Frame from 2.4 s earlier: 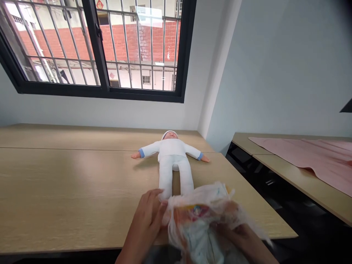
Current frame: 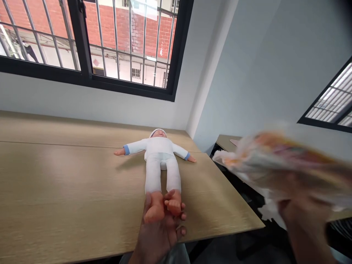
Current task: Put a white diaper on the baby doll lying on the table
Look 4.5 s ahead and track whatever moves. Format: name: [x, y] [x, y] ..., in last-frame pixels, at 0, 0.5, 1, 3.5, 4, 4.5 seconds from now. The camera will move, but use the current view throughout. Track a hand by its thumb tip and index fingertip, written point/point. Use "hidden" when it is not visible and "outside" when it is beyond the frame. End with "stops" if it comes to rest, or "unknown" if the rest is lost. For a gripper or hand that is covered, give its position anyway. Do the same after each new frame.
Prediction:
baby doll in white outfit: [161, 159] [159, 154] [159, 139] [160, 159] stops
white diaper with colorful print: hidden [205, 200] [159, 213] [160, 184] [161, 187] [161, 187]
left hand: [151, 192]/[173, 195] [151, 161]/[175, 170] [157, 131]/[180, 137] [140, 218]/[164, 215] unknown

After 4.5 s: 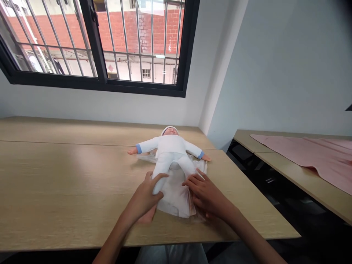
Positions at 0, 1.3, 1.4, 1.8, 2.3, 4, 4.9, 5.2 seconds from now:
white diaper with colorful print: [175, 187] [185, 171] [181, 161] [176, 154] [178, 157] [178, 157] [175, 157] [174, 158]
left hand: [159, 194]/[169, 177] [164, 174]/[173, 172] [165, 158]/[170, 158] [168, 145]/[165, 148] [171, 150]/[165, 154] [196, 162]/[197, 167] [198, 169]/[193, 165] [197, 169]/[193, 164]
right hand: [195, 193]/[183, 189] [196, 176]/[192, 172] [193, 156]/[190, 158] [186, 142]/[185, 150] [186, 148]/[190, 155] unknown

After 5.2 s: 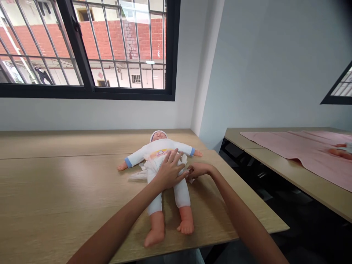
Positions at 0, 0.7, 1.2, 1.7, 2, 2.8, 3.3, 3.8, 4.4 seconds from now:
left hand: [187, 173]/[184, 168] [182, 161]/[180, 162] [183, 157]/[181, 159] [189, 169]/[184, 165] [192, 172]/[186, 170] [189, 171]/[184, 173] [188, 170]/[184, 171] [188, 170]/[183, 169] [189, 170]/[183, 168]
right hand: [187, 181]/[191, 180] [187, 164]/[189, 160] [186, 159]/[187, 156] [179, 154]/[182, 150] [174, 158]/[173, 153] [171, 138]/[169, 139] [175, 159]/[176, 156] [178, 159]/[174, 151] [178, 157]/[173, 150]

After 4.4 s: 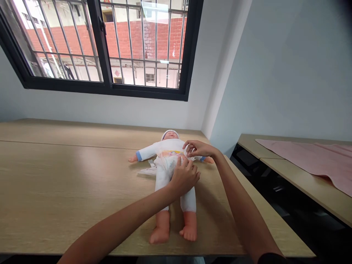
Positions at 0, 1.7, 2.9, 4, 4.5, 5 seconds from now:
left hand: [199, 172]/[193, 169] [159, 166]/[154, 161] [170, 149]/[166, 154] [158, 160]/[161, 156] [159, 159]/[155, 153] [152, 156]/[156, 155]
right hand: [189, 157]/[184, 150] [185, 160]/[182, 152] [163, 160]/[165, 154] [162, 159]/[165, 156] [166, 158]/[163, 155] [165, 157]/[163, 155]

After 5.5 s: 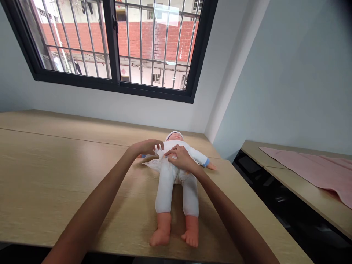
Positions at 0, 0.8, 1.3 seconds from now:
left hand: [155, 156]/[162, 152] [159, 155]/[153, 153] [172, 154]/[168, 155]

